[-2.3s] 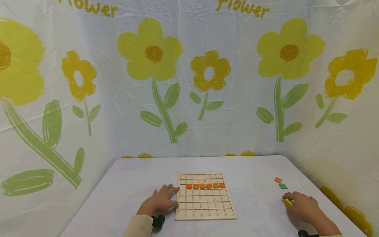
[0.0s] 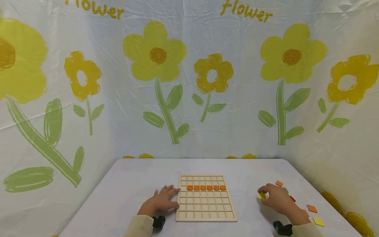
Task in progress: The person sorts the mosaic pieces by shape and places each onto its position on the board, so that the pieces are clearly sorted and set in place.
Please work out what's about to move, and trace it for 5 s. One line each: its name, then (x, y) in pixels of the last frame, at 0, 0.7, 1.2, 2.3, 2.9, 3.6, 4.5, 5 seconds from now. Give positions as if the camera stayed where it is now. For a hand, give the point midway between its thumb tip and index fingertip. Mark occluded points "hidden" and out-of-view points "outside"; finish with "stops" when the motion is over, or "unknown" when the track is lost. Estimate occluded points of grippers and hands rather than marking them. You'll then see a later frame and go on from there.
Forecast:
yellow square tile: (261, 196) (248, 192) (238, 190) (225, 192) stops
right hand: (262, 199) (248, 195) (239, 193) (226, 194) (225, 196) (225, 196) (240, 196) (254, 195)

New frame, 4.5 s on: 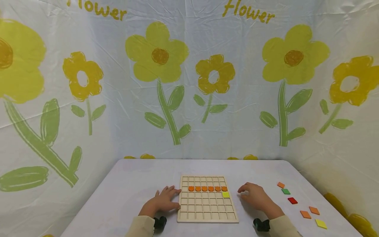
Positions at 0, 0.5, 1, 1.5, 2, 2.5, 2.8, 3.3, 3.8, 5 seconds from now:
green square tile: (286, 192) (286, 192) (286, 192) (286, 192) (286, 192) (286, 192) (286, 191) (285, 191) (283, 191) (250, 186)
right hand: (242, 197) (256, 197) (270, 196) (281, 195) (288, 198) (289, 196) (290, 197) (290, 198) (288, 198) (253, 189)

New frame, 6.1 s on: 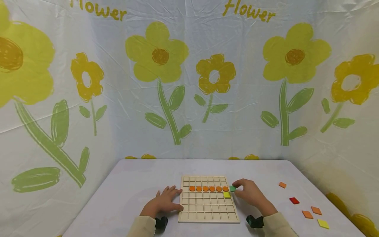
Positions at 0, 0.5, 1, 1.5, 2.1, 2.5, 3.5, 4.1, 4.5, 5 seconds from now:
green square tile: (233, 188) (227, 190) (222, 193) stops
right hand: (236, 190) (230, 192) (224, 195) (223, 196) (222, 196) (221, 196) (245, 194) (263, 192) (275, 193) (287, 196)

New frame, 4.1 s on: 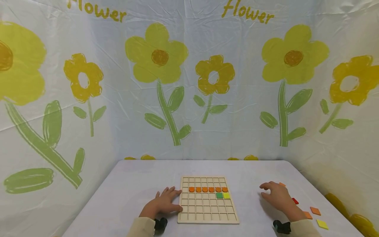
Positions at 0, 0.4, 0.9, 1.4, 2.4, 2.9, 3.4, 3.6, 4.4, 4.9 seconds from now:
red square tile: (295, 201) hidden hidden hidden (285, 197) (267, 192) (257, 191) (252, 190) (240, 189) (229, 189)
right hand: (263, 193) (274, 193) (286, 196) (292, 202) (286, 201) (267, 196) (258, 194) (253, 193) (239, 192) (228, 192)

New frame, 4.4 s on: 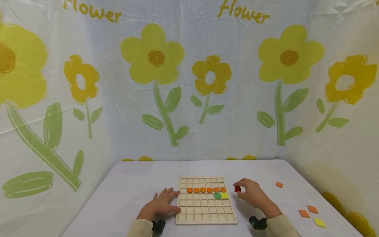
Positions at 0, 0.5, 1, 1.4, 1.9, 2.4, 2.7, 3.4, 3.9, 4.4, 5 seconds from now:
red square tile: (237, 189) (227, 189) (217, 192) (213, 194) (211, 196) stops
right hand: (237, 192) (226, 192) (217, 195) (212, 196) (209, 197) (209, 198) (209, 198) (216, 198) (230, 198) (246, 198) (267, 200)

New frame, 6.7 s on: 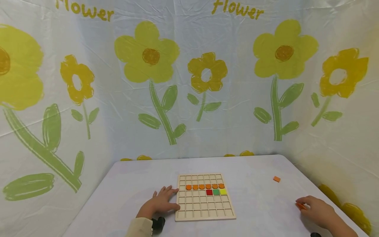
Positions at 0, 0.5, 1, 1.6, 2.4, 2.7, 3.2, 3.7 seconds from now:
orange square tile: (301, 206) (301, 206) (299, 204) (296, 202) (262, 190) (252, 187) (238, 185) (226, 187)

